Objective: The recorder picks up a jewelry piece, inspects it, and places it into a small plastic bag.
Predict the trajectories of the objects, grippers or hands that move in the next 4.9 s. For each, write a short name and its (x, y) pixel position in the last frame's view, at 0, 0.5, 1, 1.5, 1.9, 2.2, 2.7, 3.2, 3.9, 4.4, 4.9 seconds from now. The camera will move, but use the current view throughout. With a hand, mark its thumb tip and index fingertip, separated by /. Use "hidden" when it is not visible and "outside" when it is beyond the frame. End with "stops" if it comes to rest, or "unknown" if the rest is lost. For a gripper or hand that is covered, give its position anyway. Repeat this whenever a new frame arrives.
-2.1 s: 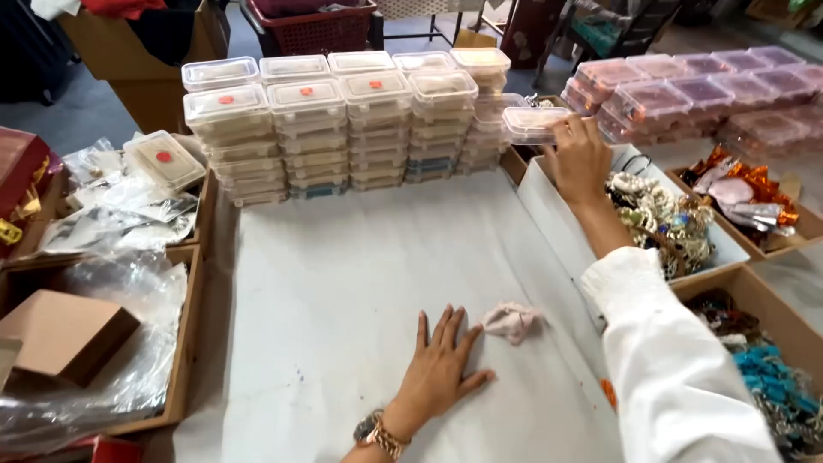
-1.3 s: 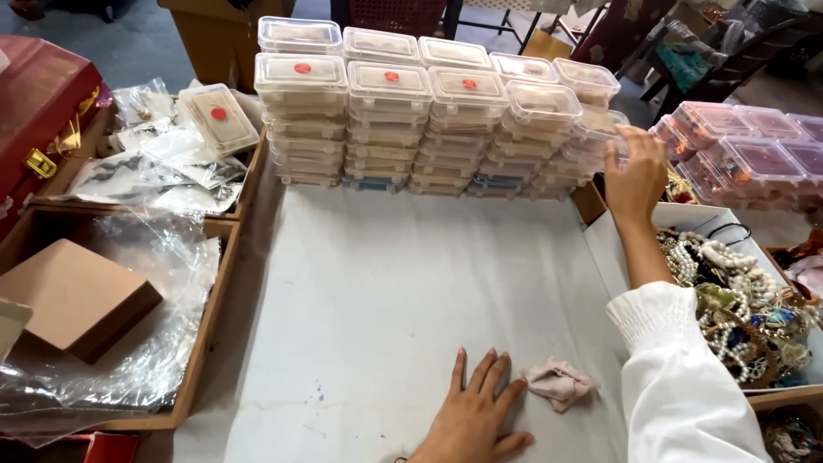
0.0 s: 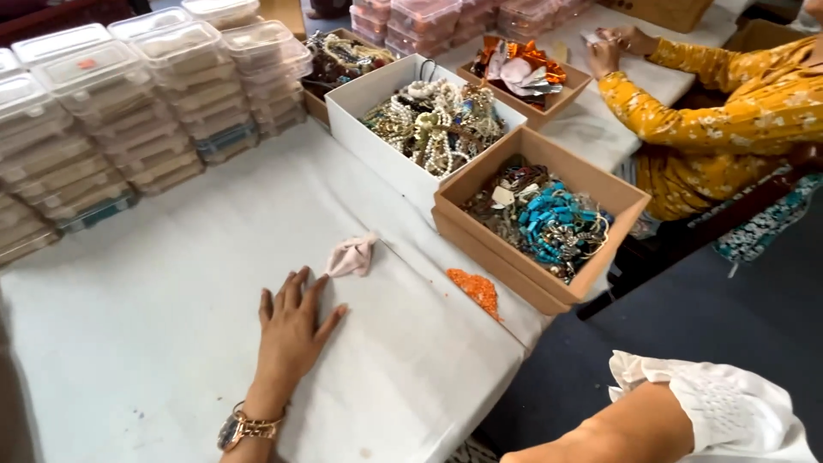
dark beaded necklace: hidden hidden hidden hidden hidden hidden hidden (527, 183) (578, 123) (599, 143) (533, 176)

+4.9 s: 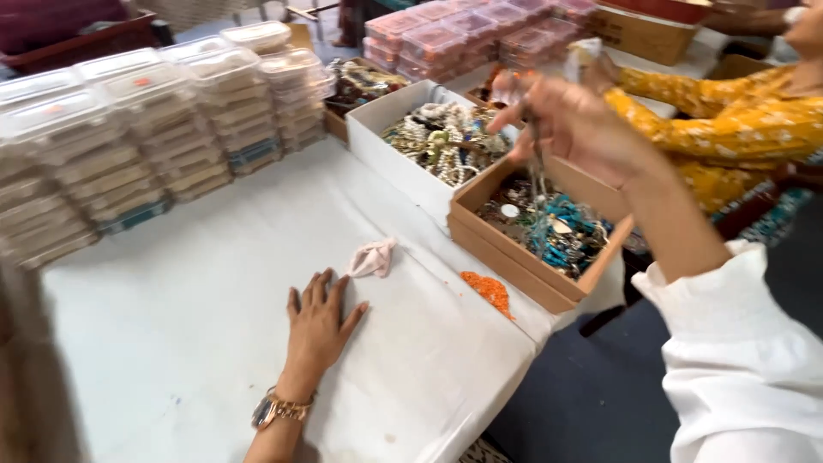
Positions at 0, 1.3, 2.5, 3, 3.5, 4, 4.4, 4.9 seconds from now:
dark beaded necklace: (536, 167) (273, 293) (268, 288) (267, 290) (265, 294) (290, 295) (300, 302) (289, 319)
left hand: (363, 305)/(341, 275) (196, 326)/(224, 313) (166, 333)/(151, 317) (164, 335)/(151, 322) (177, 332)/(168, 319) (306, 314)/(291, 302) (272, 310)/(267, 299) (253, 314)/(250, 301)
right hand: (539, 87)/(502, 81) (333, 223)/(315, 240) (346, 228)/(327, 228) (347, 225)/(320, 228) (345, 229)/(315, 228) (324, 260)/(279, 253) (307, 275)/(303, 275) (289, 296)/(275, 292)

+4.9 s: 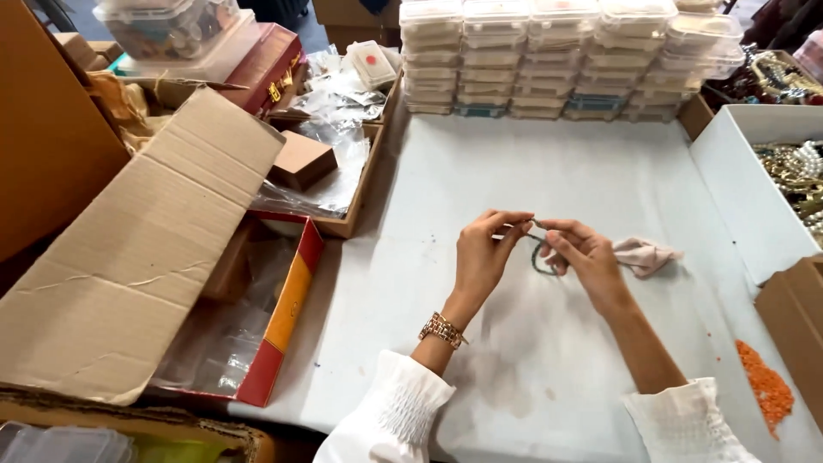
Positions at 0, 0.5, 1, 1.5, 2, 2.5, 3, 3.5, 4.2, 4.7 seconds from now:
dark beaded necklace: (541, 250) (536, 239) (519, 235) (553, 243) (540, 242) (540, 242) (520, 225) (538, 230) (538, 239) (512, 239)
left hand: (527, 225)/(531, 215) (514, 215)/(518, 202) (502, 216)/(509, 204) (513, 235)/(528, 229) (506, 231)/(510, 218) (493, 227)/(500, 219) (459, 213)/(463, 205) (466, 233)/(471, 226) (472, 248)/(471, 241) (473, 252)/(471, 239)
right hand: (551, 234)/(540, 225) (550, 240)/(541, 228) (538, 253)/(529, 242) (566, 235)/(560, 225) (550, 244)/(544, 233) (553, 255)/(549, 245) (588, 242)/(580, 233) (618, 225)/(618, 217) (600, 233)/(601, 221) (525, 252)/(519, 235)

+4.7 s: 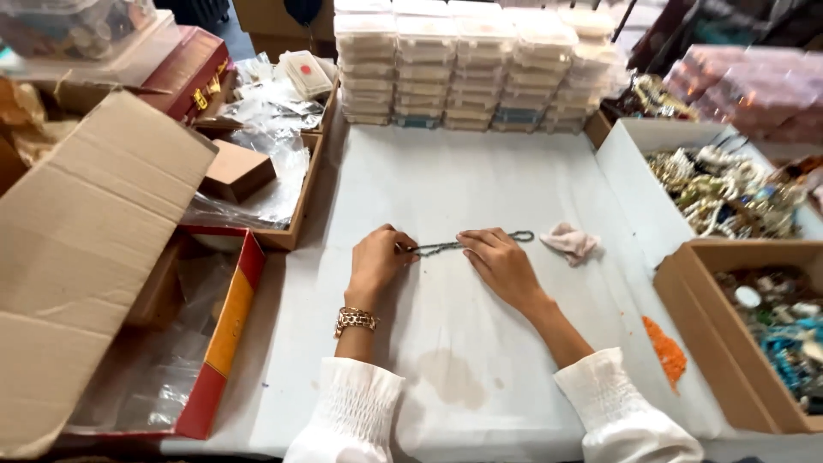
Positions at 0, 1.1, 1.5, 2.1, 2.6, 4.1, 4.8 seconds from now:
dark beaded necklace: (453, 244) (458, 251) (479, 240) (480, 238) (492, 235) (463, 248) (480, 242)
small pale pink cloth: (570, 242) (570, 242) (558, 244) (543, 247) (438, 258) (468, 240) (537, 227)
right hand: (465, 255)/(459, 240) (501, 248)/(498, 242) (534, 234)/(530, 230) (551, 255)/(549, 244) (447, 253)/(436, 242) (479, 248)/(467, 241) (535, 233)/(525, 225)

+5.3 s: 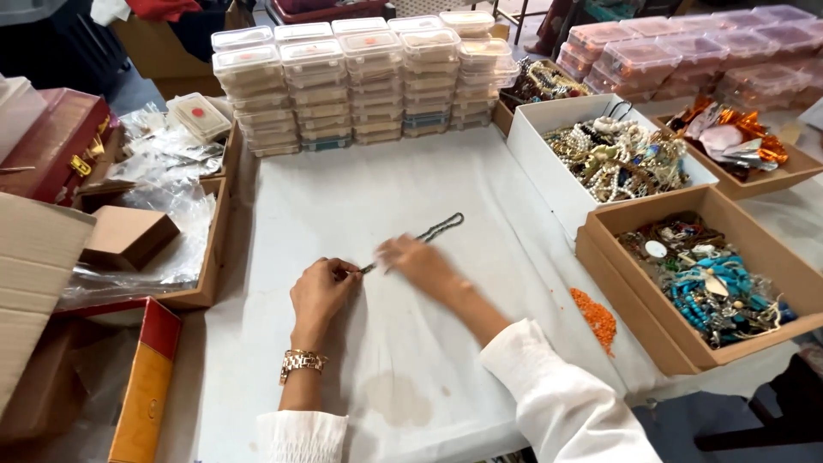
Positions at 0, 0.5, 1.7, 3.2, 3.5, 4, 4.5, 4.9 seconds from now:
dark beaded necklace: (427, 235) (421, 241) (424, 237) (410, 253) (408, 248) (387, 253) (406, 249) (425, 240)
small pale pink cloth: (385, 261) (381, 263) (381, 252) (463, 228) (458, 224) (407, 234) (453, 223) (379, 259)
right hand: (399, 258)/(388, 254) (387, 267)/(385, 254) (389, 255)/(383, 246) (464, 233)/(458, 226) (463, 228)/(455, 222) (419, 233)/(411, 222) (452, 225)/(444, 220) (389, 263)/(378, 256)

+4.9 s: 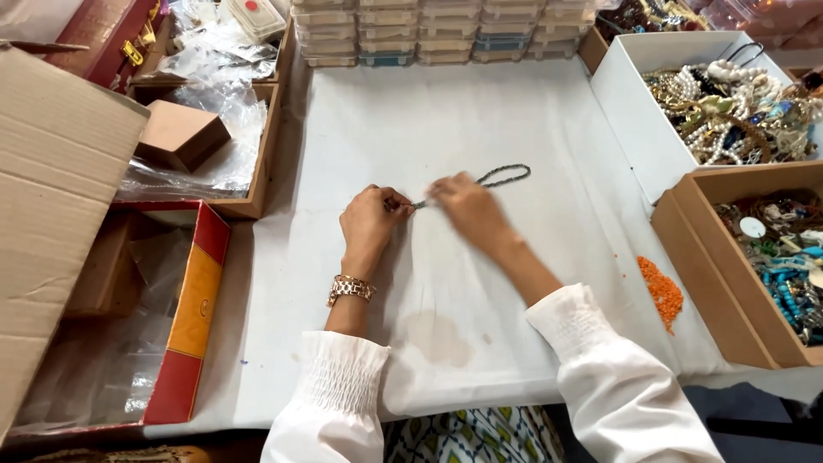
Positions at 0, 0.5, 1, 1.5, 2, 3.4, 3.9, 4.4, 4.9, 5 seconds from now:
dark beaded necklace: (486, 181) (478, 185) (452, 194) (465, 188) (452, 188) (458, 186) (455, 185) (447, 189) (479, 178) (485, 176)
small pale pink cloth: (433, 195) (418, 202) (459, 179) (518, 171) (490, 173) (509, 165) (503, 165) (468, 177) (420, 203) (441, 194)
right hand: (444, 202)/(433, 192) (433, 211)/(419, 202) (467, 189)/(455, 178) (519, 173)/(510, 164) (494, 176)/(482, 171) (517, 169)/(506, 156) (506, 171)/(494, 165) (474, 182)/(467, 176) (440, 209)/(423, 197) (458, 198)/(441, 189)

